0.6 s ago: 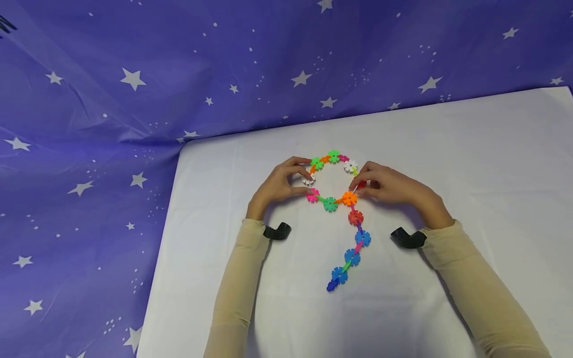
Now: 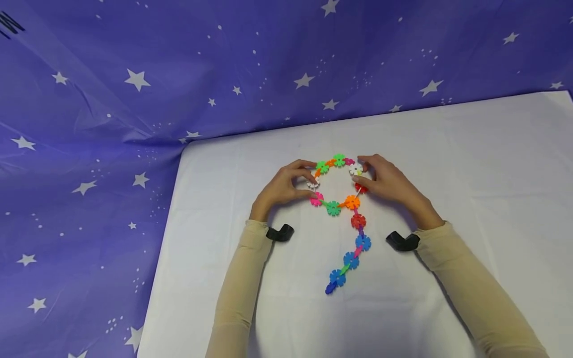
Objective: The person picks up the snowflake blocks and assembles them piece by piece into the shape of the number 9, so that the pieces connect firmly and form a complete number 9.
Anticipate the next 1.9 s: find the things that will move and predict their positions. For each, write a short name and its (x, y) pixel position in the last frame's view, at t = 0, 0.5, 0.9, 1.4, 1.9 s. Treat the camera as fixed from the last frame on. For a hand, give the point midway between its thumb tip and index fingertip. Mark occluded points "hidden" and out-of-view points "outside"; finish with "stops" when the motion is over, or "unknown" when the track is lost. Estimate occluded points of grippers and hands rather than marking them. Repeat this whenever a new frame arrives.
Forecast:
left hand: (315, 191) (314, 190) (314, 191) (314, 189) (306, 205)

